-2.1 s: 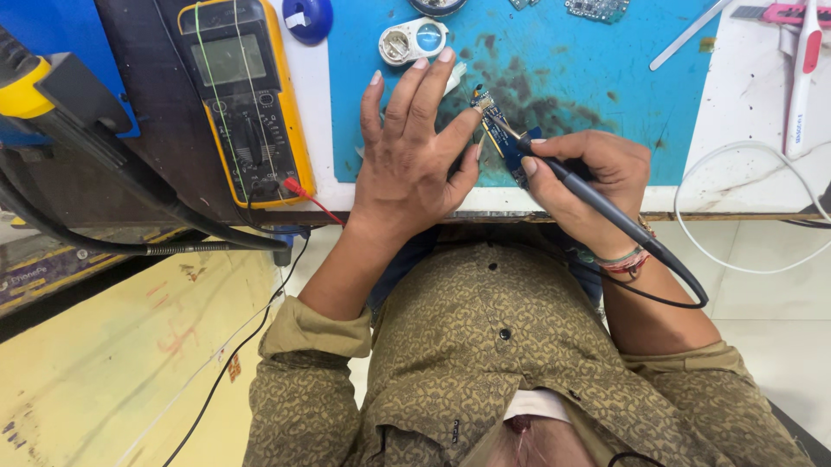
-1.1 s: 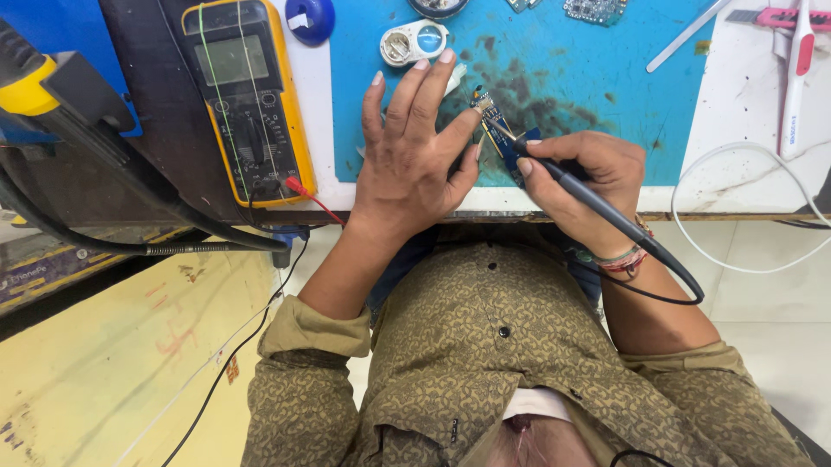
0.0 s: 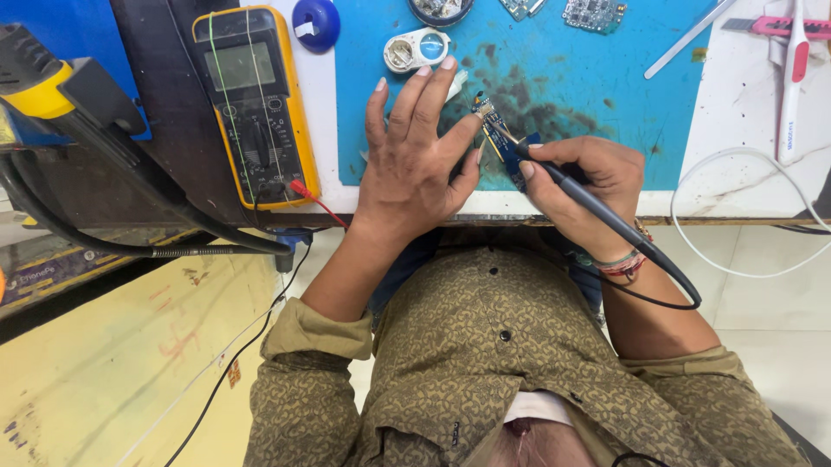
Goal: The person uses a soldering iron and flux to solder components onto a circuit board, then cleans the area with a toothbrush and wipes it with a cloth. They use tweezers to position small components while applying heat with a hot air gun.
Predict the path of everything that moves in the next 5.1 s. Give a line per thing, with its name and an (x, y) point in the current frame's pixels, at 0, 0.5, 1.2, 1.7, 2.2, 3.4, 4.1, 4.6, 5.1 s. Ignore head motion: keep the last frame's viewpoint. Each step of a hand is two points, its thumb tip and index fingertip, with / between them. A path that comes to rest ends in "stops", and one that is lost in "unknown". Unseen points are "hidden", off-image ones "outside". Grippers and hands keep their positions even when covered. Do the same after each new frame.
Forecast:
black soldering iron: (583, 197) (585, 196) (593, 193) (616, 191) (614, 195) (584, 203) stops
blue circuit board: (508, 148) (508, 148) (508, 148) (520, 141) (527, 148) (527, 92) stops
left hand: (477, 152)/(475, 121) (476, 152)/(474, 121) (478, 151)/(477, 118) (481, 140)/(465, 104) (481, 154)/(481, 118) (471, 158)/(477, 143) stops
right hand: (529, 162)/(537, 149) (532, 160)/(540, 149) (541, 155)/(551, 144) (579, 154)/(591, 139) (586, 159)/(601, 145) (530, 169)/(539, 159) stops

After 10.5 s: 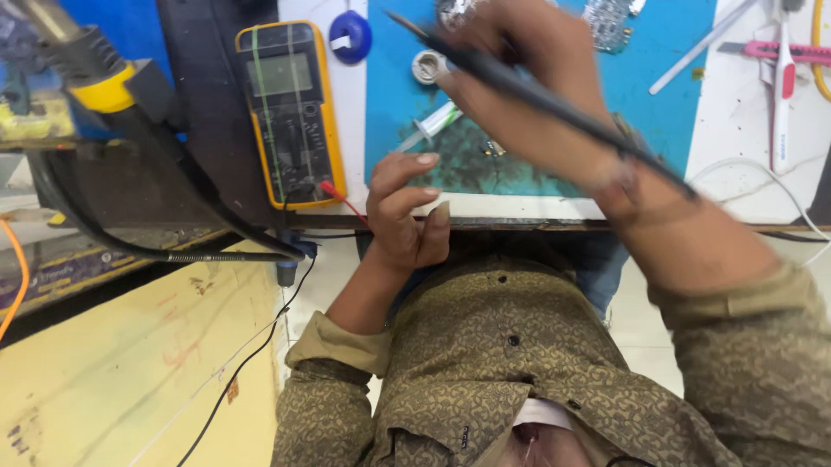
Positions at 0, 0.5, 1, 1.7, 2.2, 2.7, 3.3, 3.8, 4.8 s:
blue circuit board: (495, 148) (495, 148) (495, 148) (495, 148) (549, 94) (546, 93) (539, 86) (537, 83) (538, 78)
white and pink toothbrush: (784, 93) (784, 93) (784, 93) (759, 135) (542, 174) (538, 169) (542, 164) (546, 162) (551, 157)
left hand: (445, 203)/(428, 190) (436, 273)/(416, 269) (475, 238)/(466, 222) (504, 163)/(494, 145) (496, 169)/(491, 148) (495, 172)/(490, 151) (492, 174)/(493, 142) (493, 171)/(486, 148) (494, 168)/(487, 146)

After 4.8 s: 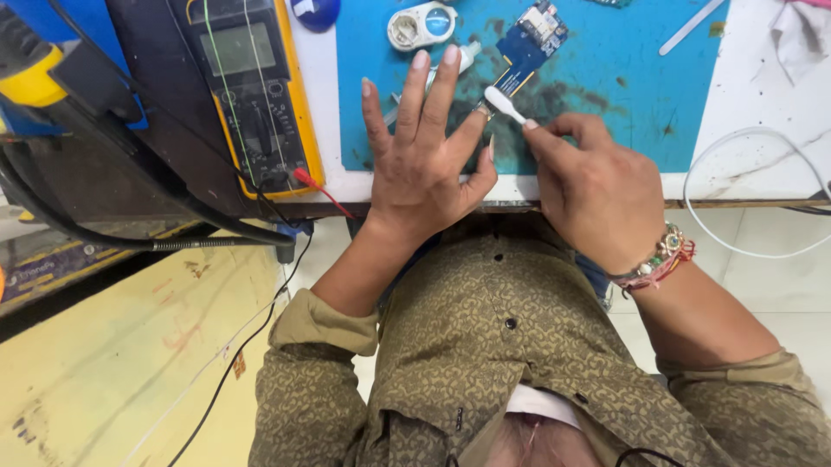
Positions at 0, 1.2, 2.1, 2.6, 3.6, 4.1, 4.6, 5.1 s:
blue circuit board: (523, 54) (521, 54) (522, 58) (523, 55) (534, 81) (537, 84) (538, 100) (540, 102)
white and pink toothbrush: (544, 136) (527, 138) (540, 141) (580, 119) outside (825, 80) stops
pink utility knife: hidden hidden hidden hidden hidden (788, 59) (713, 106) (583, 152)
left hand: (480, 149)/(473, 122) (480, 145)/(475, 120) (479, 147)/(480, 115) (479, 147)/(479, 113) (491, 146)/(494, 108) (489, 141)/(488, 116) (478, 154)/(462, 139) (486, 160)/(482, 135)
right hand: (546, 165)/(529, 135) (552, 158)/(532, 134) (546, 165)/(529, 133) (563, 145)/(551, 119) (818, 60)/(812, 48) (775, 125)/(776, 119) (665, 95)/(675, 90) (543, 142)/(547, 128)

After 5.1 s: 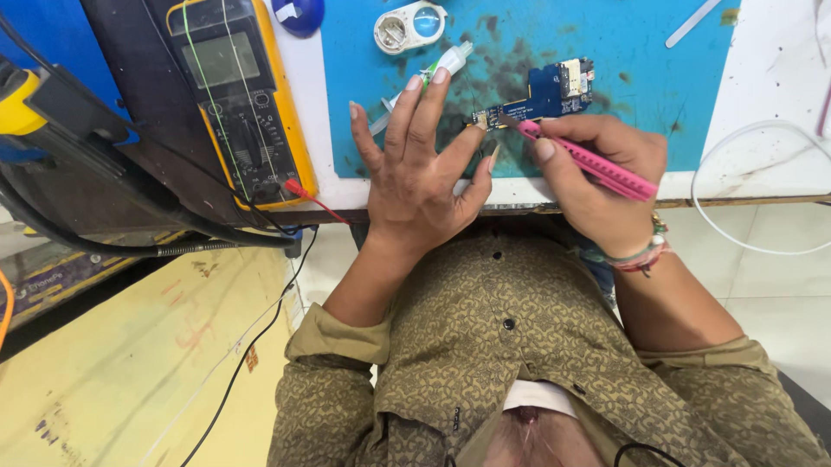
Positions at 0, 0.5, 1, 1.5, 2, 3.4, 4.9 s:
pink utility knife: (582, 157) (576, 128) (607, 124) (641, 120) (638, 112) (630, 126) (633, 133)
right hand: (542, 141)/(547, 126) (577, 158)/(595, 112) (530, 124)/(514, 105) (519, 126)/(505, 122) (521, 131)/(501, 125) (516, 133)/(497, 126) (514, 131)/(502, 127)

